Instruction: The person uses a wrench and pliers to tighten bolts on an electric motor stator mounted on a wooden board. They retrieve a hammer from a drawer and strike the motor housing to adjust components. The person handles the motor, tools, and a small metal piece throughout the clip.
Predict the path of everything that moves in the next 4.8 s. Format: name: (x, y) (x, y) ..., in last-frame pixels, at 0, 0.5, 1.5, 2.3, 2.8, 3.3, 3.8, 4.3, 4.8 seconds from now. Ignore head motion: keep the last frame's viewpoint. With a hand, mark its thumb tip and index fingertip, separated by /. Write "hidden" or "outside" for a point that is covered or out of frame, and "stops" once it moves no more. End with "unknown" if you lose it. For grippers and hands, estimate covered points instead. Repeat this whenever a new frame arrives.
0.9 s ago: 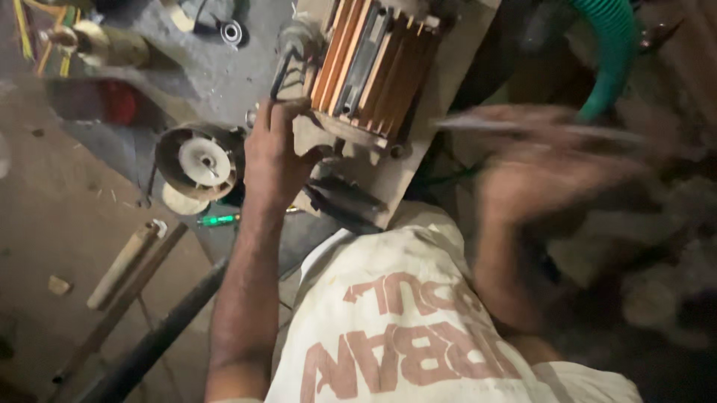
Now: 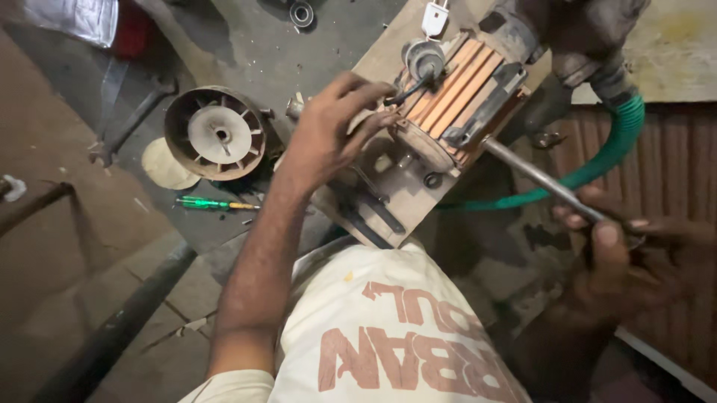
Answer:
long steel rod tool: (557, 187) (562, 154) hidden (585, 83) (595, 105) (490, 67) (554, 17) (475, 83) (429, 200)
left hand: (390, 116)/(388, 88) (388, 81)/(392, 58) (390, 89)/(397, 64) (385, 93)/(396, 64) (389, 84)/(395, 63) (385, 92)/(401, 60) (385, 91)/(402, 60) (382, 97)/(399, 63) (405, 205)/(415, 169)
right hand: (592, 239)/(615, 212) (532, 200)/(533, 160) (507, 207)/(498, 179) (543, 179)/(538, 154) (602, 122)/(583, 121) outside/(529, 22) outside/(554, 1) (568, 17)/(519, 82) (521, 162)/(485, 198)

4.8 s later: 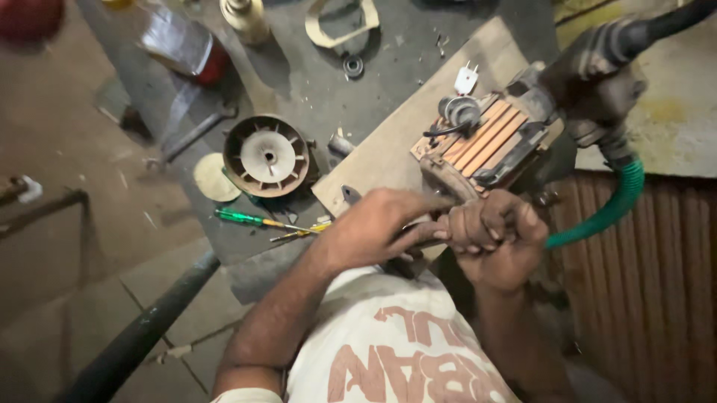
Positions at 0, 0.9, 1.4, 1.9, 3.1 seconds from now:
long steel rod tool: (459, 229) (434, 263) (440, 270) (471, 243) (579, 250)
left hand: (437, 232)/(447, 202) (394, 259)/(400, 252) (408, 260)/(415, 240) (412, 198)/(427, 142) (409, 199)/(422, 145)
right hand: (545, 201)/(509, 232) (451, 270)/(443, 269) (447, 281)/(450, 275) (480, 264)/(478, 264) (523, 266)/(504, 266)

